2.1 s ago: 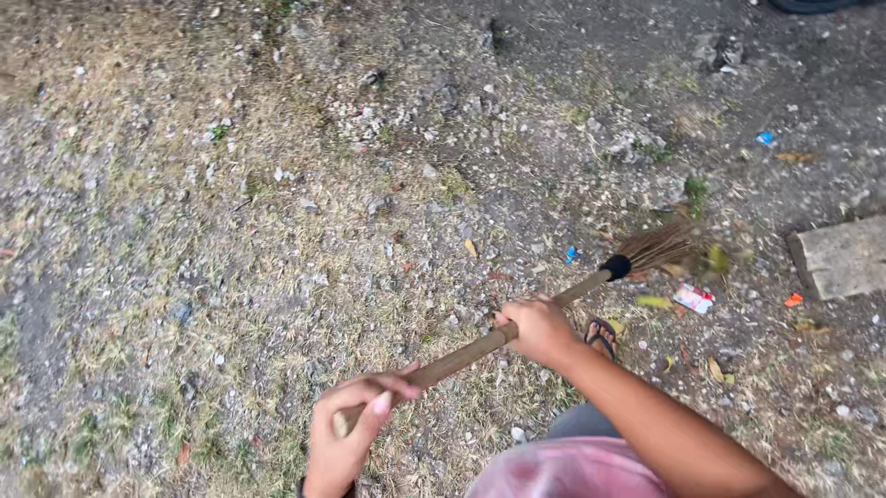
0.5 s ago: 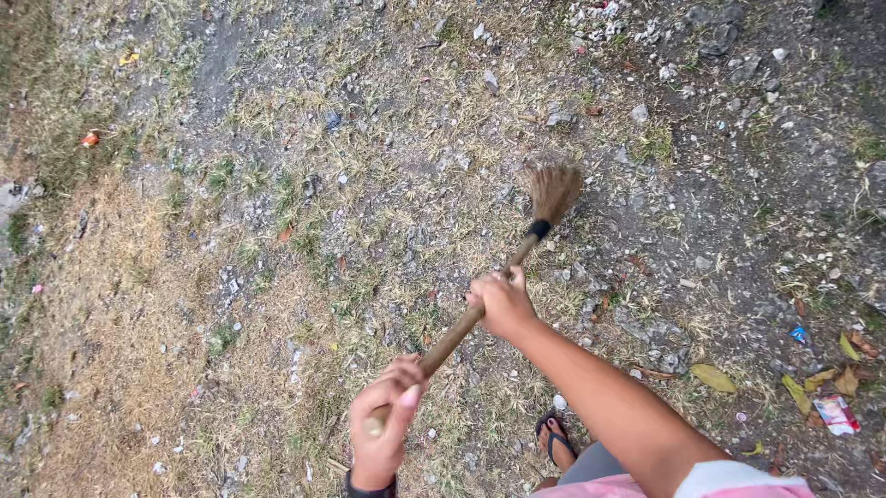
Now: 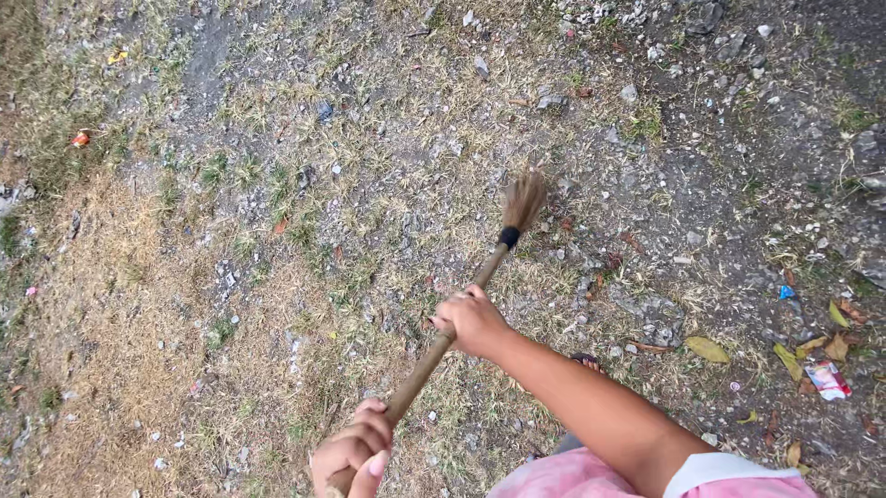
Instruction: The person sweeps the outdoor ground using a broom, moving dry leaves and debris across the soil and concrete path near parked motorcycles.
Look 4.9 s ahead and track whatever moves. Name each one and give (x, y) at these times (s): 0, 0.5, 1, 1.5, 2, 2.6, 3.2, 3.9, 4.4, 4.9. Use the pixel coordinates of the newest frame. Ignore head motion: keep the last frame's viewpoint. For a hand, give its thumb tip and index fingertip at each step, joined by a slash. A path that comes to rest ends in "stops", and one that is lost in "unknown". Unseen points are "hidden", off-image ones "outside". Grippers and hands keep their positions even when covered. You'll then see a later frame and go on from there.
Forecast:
wooden-handled stick broom: (464, 307) (422, 416) outside outside (523, 475) outside outside outside outside outside
small blue plastic scrap: (785, 292) (785, 292) (785, 292) (785, 292) (785, 292) (785, 292) (785, 292) (785, 292) outside outside
dry yellow and brown leaves: (811, 350) (811, 350) (811, 350) (811, 350) (811, 350) (811, 350) (811, 350) (811, 350) outside outside
left hand: (383, 461)/(368, 477) outside outside outside outside outside outside outside outside outside
right hand: (435, 332)/(443, 334) (405, 419)/(417, 426) (415, 487)/(426, 488) (457, 463)/(468, 469) (495, 450)/(501, 450) outside outside (700, 496)/outside outside outside

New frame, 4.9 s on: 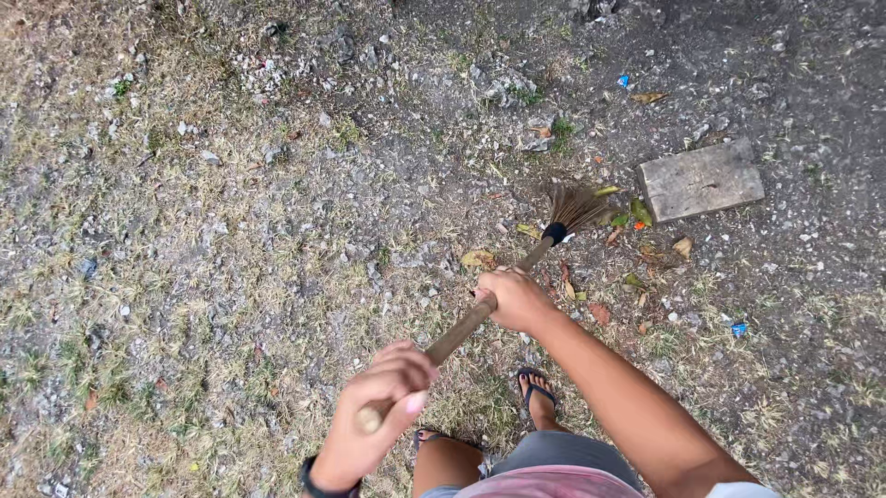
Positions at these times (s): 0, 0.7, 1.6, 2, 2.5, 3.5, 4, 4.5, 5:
wooden-handled stick broom: (501, 290) (497, 343) (417, 428) (416, 479) outside outside outside outside outside
dry yellow and brown leaves: (631, 242) (665, 316) (666, 305) (666, 305) (666, 305) outside (882, 483) outside (782, 291)
left hand: (429, 393)/(411, 405) (352, 448)/(352, 471) outside outside outside outside outside outside outside
right hand: (485, 293)/(488, 295) (479, 343)/(480, 341) (398, 441)/(406, 433) (410, 463)/(412, 462) outside outside outside outside outside

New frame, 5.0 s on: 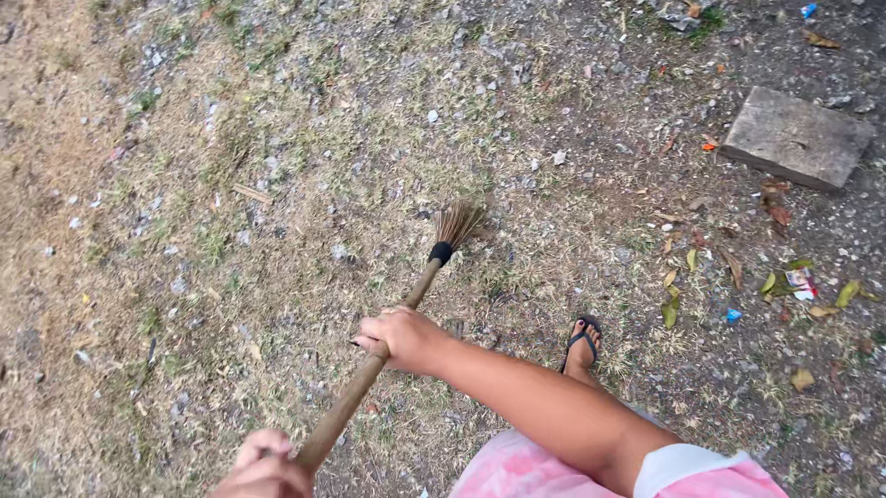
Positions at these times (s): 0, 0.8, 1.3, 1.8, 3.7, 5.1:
wooden-handled stick broom: (393, 329) (415, 365) (404, 370) (504, 349) (637, 107) outside
left hand: (277, 481)/(285, 494) outside outside (398, 474)/(387, 484) (675, 190)/(638, 212) outside
right hand: (362, 350)/(381, 345) (379, 362)/(401, 362) (373, 365)/(392, 362) (469, 345)/(486, 350) (589, 123)/(604, 129) outside

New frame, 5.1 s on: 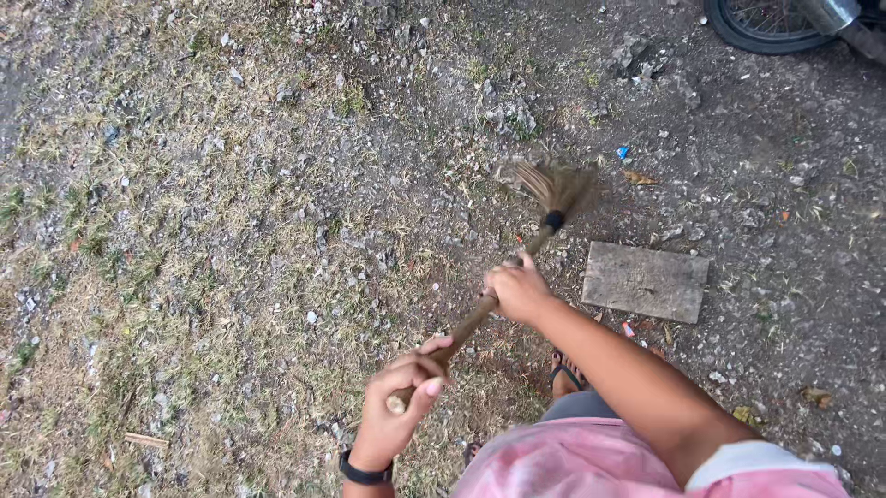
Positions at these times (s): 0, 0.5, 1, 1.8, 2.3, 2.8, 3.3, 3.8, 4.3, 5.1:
wooden-handled stick broom: (504, 285) (591, 243) (674, 277) (597, 460) outside outside outside outside outside outside
red and white wrapper: (695, 419) (695, 419) (695, 419) (695, 419) (695, 419) (695, 419) (695, 419) outside outside outside
small blue plastic scrap: (623, 152) (698, 203) outside (861, 402) stops
small orange plastic scrap: hidden hidden hidden hidden hidden hidden outside (801, 497) stops
dry yellow and brown leaves: (693, 427) (693, 427) (693, 427) (693, 427) (693, 427) outside outside outside outside outside
left hand: (446, 386)/(437, 399) (553, 322)/(537, 332) (629, 352)/(603, 353) outside outside outside outside outside outside outside
right hand: (489, 301)/(489, 298) (560, 248)/(564, 249) (648, 287)/(640, 286) (560, 447)/(559, 433) outside outside outside outside outside outside

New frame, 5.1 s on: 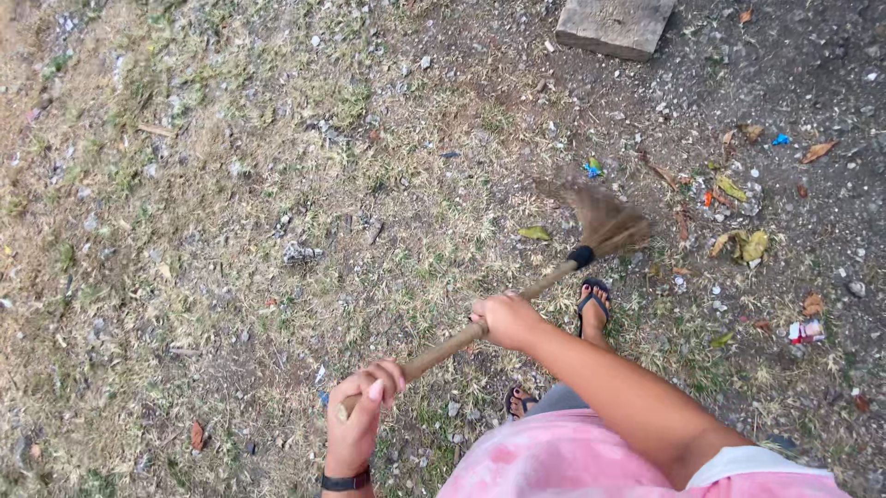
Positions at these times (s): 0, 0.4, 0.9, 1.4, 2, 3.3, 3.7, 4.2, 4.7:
wooden-handled stick broom: (493, 318) (411, 348) (479, 314) (580, 278) (701, 200) (753, 39) (749, 54) outside outside
small blue plastic scrap: (591, 169) (591, 169) (651, 194) (837, 271) (774, 268) (774, 268) (774, 268) (774, 268) hidden
small blue plastic scrap: (781, 140) (781, 140) (781, 140) (781, 140) (781, 140) outside outside stops
dry yellow and brown leaves: (739, 231) (739, 231) (739, 231) (827, 224) (756, 235) (756, 235) (756, 235) (756, 235) hidden
left hand: (380, 386)/(378, 408) outside (364, 451)/(358, 460) (443, 348)/(437, 371) (650, 300)/(619, 315) outside/(630, 21) outside/(621, 19) outside outside
right hand: (475, 329)/(482, 325) (391, 351)/(401, 355) (456, 307)/(471, 310) (541, 282)/(551, 285) (644, 223)/(650, 223) (680, 79)/(693, 77) (688, 95)/(699, 92) (710, 46)/(715, 39) outside

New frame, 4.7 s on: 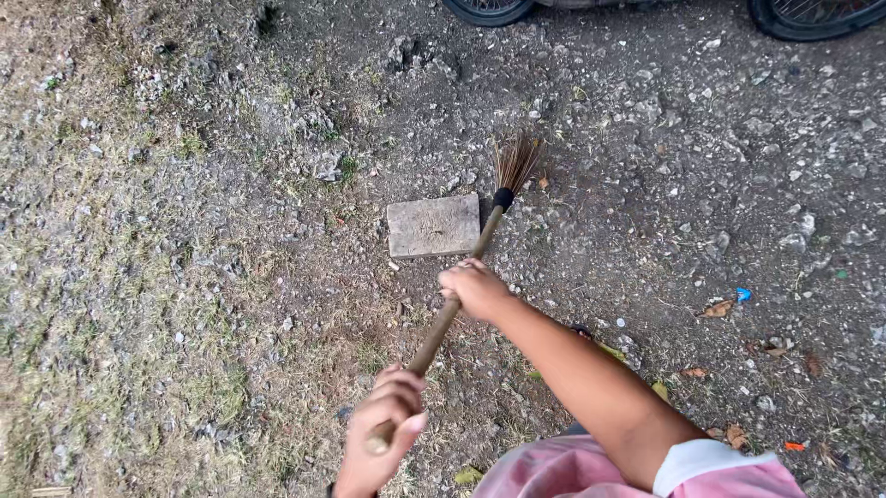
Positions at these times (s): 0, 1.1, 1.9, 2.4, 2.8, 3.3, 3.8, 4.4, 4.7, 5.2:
wooden-handled stick broom: (461, 285) (555, 175) (602, 4) (682, 23) outside outside outside outside outside outside
left hand: (427, 419)/(410, 432) (437, 227)/(428, 246) outside (666, 20)/(638, 27) outside outside outside outside outside outside
right hand: (448, 298)/(455, 299) (532, 206)/(532, 197) (559, 45)/(576, 52) (647, 65)/(647, 62) outside (740, 1)/(736, 3) (792, 43)/(787, 40) outside outside outside

